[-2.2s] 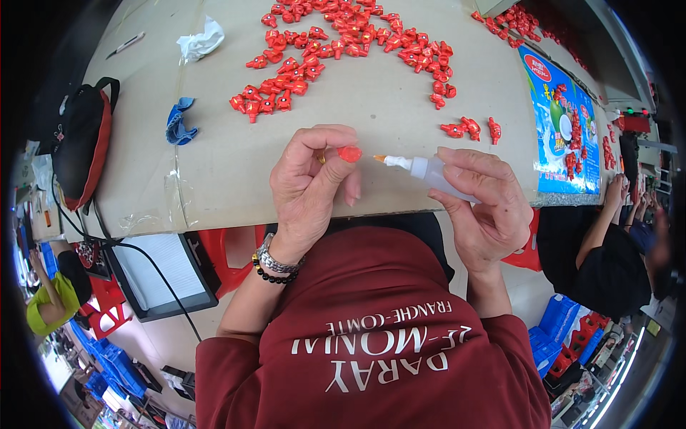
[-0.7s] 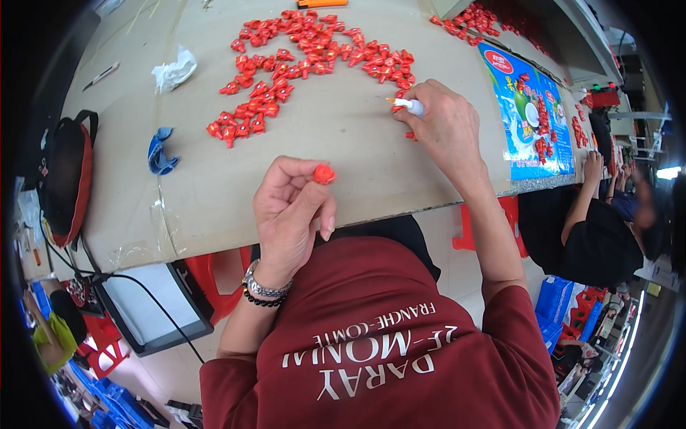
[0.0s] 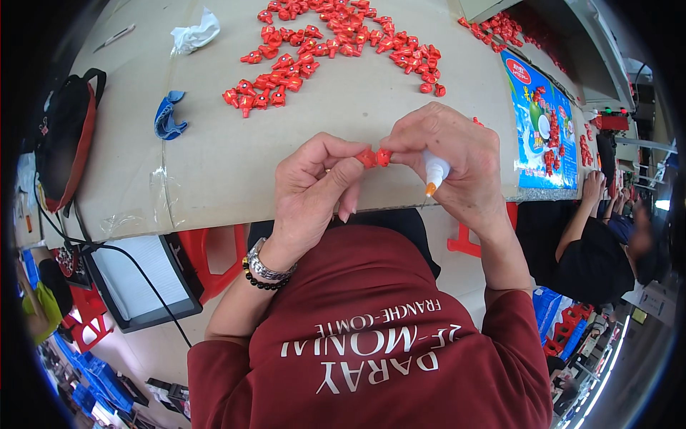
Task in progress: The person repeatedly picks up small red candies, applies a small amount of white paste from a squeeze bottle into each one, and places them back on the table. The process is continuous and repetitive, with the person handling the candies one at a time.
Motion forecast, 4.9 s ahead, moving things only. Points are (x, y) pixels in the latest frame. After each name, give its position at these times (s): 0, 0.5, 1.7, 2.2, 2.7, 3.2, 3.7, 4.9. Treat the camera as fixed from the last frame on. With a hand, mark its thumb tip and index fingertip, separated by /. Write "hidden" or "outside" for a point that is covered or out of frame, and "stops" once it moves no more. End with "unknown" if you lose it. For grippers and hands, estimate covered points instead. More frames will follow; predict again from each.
white squeeze bottle with orange nozzle: (435, 169) (434, 182) (435, 193) (431, 188) (431, 169) (427, 173) (424, 183) (430, 154)
left hand: (354, 157)/(362, 152) (362, 166)/(368, 163) (366, 167)/(370, 165) (367, 164)/(372, 166) (370, 152)/(373, 152) (355, 139)/(364, 144) (369, 154)/(372, 156) (370, 158)/(369, 161)
right hand: (405, 155)/(400, 144) (404, 169)/(405, 155) (400, 169)/(403, 163) (398, 167)/(398, 166) (398, 156)/(402, 153) (389, 158)/(397, 148) (389, 166)/(398, 158) (389, 153)/(393, 155)

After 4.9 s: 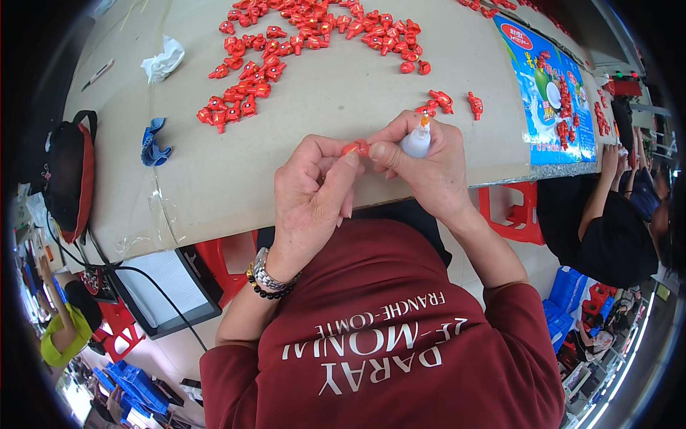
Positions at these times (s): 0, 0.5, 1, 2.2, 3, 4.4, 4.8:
white squeeze bottle with orange nozzle: (417, 142) (417, 144) (418, 144) (437, 153) (522, 128) (442, 132) (425, 156)
small red hollow piece: (350, 149) (352, 150) (353, 150) (365, 152) (483, 123) hidden (484, 123)
small red stemmed piece: (362, 147) (363, 148) (364, 147) (379, 147) (488, 117) hidden (489, 117)
small red hollow piece: (249, 106) (249, 106) (249, 106) (249, 106) (256, 103) (329, 144) (323, 150)
left hand: (350, 155)/(352, 157) (350, 155)/(353, 156) (355, 156)/(354, 156) (366, 165)/(357, 149) (248, 111)/(255, 97) (313, 143)/(337, 139) (311, 148)/(333, 145)
right hand: (370, 146)/(376, 147) (370, 148)/(376, 152) (371, 148)/(379, 151) (395, 148)/(397, 144) (498, 119)/(499, 112) (435, 143)/(451, 114) (417, 173)/(437, 139)

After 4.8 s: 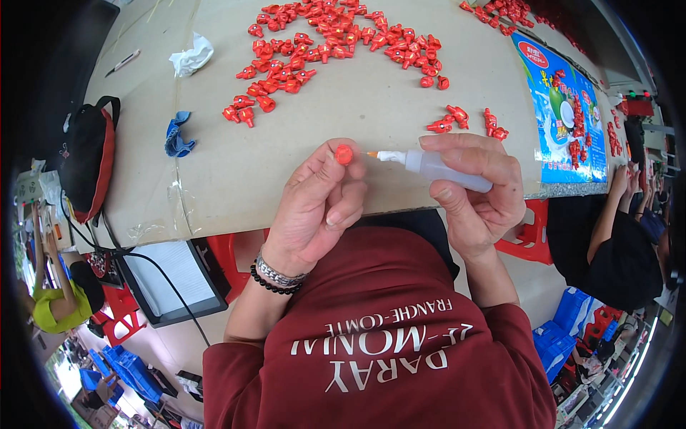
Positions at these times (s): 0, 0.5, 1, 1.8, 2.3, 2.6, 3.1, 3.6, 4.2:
white squeeze bottle with orange nozzle: (439, 167) (423, 172) (425, 173) (423, 173) (425, 173) (422, 172) (422, 179) (421, 178) (416, 174)
left hand: (332, 153)/(353, 152) (335, 154)/(356, 155) (333, 156)/(355, 155) (333, 156)/(349, 154) (334, 156)/(345, 144) (333, 155)/(343, 142) (332, 157)/(335, 141) (328, 156)/(333, 141) (329, 156)/(345, 148)
right hand: (430, 183)/(451, 152) (409, 195)/(432, 165) (413, 188)/(434, 162) (411, 192)/(434, 168) (410, 194)/(436, 170) (407, 193)/(431, 169) (408, 196)/(433, 173) (409, 192)/(433, 170) (405, 189)/(426, 168)

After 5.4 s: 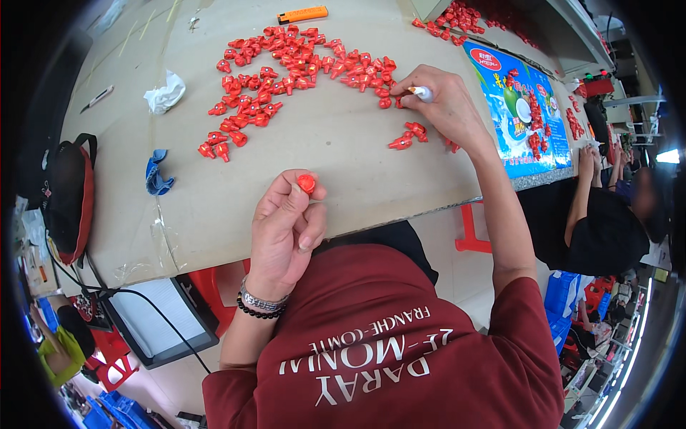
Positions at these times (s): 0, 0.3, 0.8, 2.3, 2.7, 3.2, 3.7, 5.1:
white squeeze bottle with orange nozzle: (423, 93) (425, 104) (403, 187) (382, 178) (378, 186) (378, 190) (377, 188) (424, 160)
small red hollow piece: (307, 183) (314, 181) (329, 186) (323, 174) (325, 175) (326, 177) (325, 176) (364, 159)
small red stemmed piece: (400, 102) (407, 107) (339, 179) (334, 175) (333, 175) (333, 175) (332, 173) (372, 157)
left hand: (296, 184)/(311, 180) (304, 182)/(316, 179) (318, 189)/(325, 183) (316, 177)/(318, 179) (318, 179)/(323, 180) (320, 183)/(323, 180) (319, 181)/(322, 178) (350, 157)/(355, 160)
right hand: (409, 99)/(406, 93) (412, 108)/(411, 99) (347, 193)/(358, 177) (334, 182)/(345, 166) (335, 188)/(343, 170) (336, 191)/(345, 172) (336, 189)/(345, 170) (371, 161)/(378, 148)

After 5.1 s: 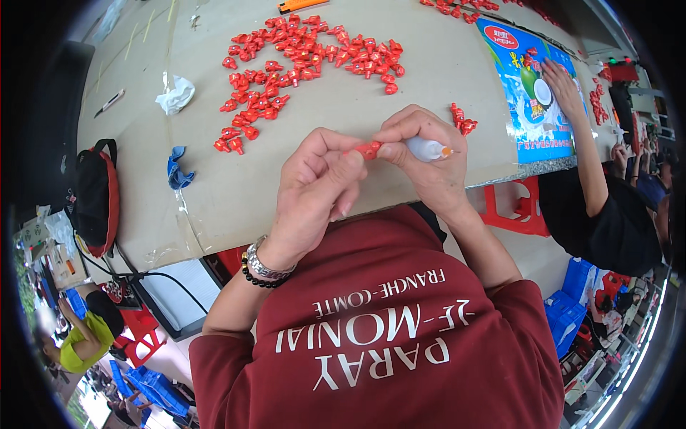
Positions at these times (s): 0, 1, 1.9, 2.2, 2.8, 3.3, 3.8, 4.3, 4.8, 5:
white squeeze bottle with orange nozzle: (427, 149) (475, 125) (481, 117) (447, 120) (431, 135) (408, 166) (401, 166) stops
small red hollow piece: (364, 151) (428, 123) stops
small red stemmed piece: (374, 148) (437, 121) stops
small red hollow piece: (236, 145) (236, 145) (238, 142) (238, 144) (318, 149) (332, 155) stops
left hand: (352, 150)/(359, 151) (302, 138)/(296, 127) (247, 150)/(227, 142) (250, 145)/(231, 145) (312, 150)/(315, 143) (323, 155)/(338, 151) unknown
right hand: (375, 150)/(380, 138) (444, 122)/(442, 116) (447, 125)/(450, 96) (431, 131)/(434, 94) (427, 150)/(447, 120) (398, 184)/(415, 157) (390, 190)/(410, 160) (391, 182)/(407, 162) (388, 186)/(406, 163) (390, 187)/(405, 167)

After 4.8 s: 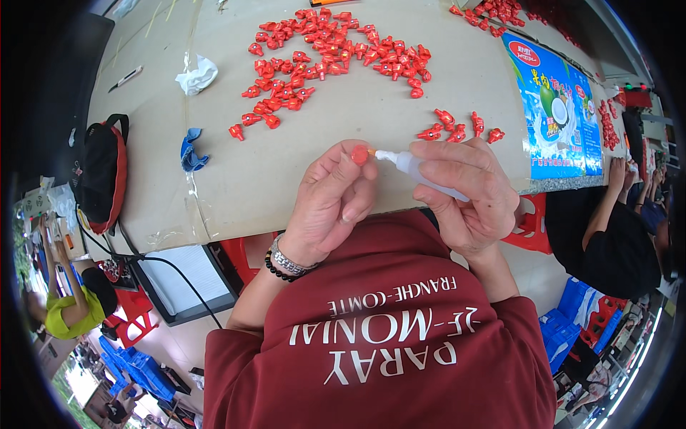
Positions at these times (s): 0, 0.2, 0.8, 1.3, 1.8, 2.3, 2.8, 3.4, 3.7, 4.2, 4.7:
white squeeze bottle with orange nozzle: (424, 171) (426, 174) (423, 176) (434, 176) (430, 174) (426, 169) (487, 112) (450, 83) (431, 92) (470, 133) (444, 174)
small red hollow piece: (360, 156) (358, 155) (358, 155) (348, 152) (347, 151) (350, 150) (347, 150) (362, 164) (363, 164) (376, 147) (377, 153)
small red stemmed piece: (417, 92) (417, 92) (417, 92) (417, 92) (417, 92) (417, 92) (417, 92) (417, 92) (418, 94) (412, 125) (388, 149)
left hand: (347, 152)/(367, 153) (346, 151)/(368, 155) (345, 149)/(368, 157) (345, 151)/(348, 138) (344, 149)/(347, 137) (342, 153)/(352, 147) (340, 152)/(349, 148) (353, 164)/(361, 164) (353, 163)/(361, 163) (365, 146)/(375, 145) (370, 155)/(375, 148)
right hand: (412, 189)/(433, 167) (414, 190)/(433, 171) (412, 192)/(430, 174) (423, 201)/(448, 172) (418, 198)/(444, 172) (414, 182)/(436, 166) (475, 132)/(488, 96) (428, 89)/(432, 80) (425, 98)/(422, 86) (420, 134)/(429, 122) (399, 159)/(405, 147)

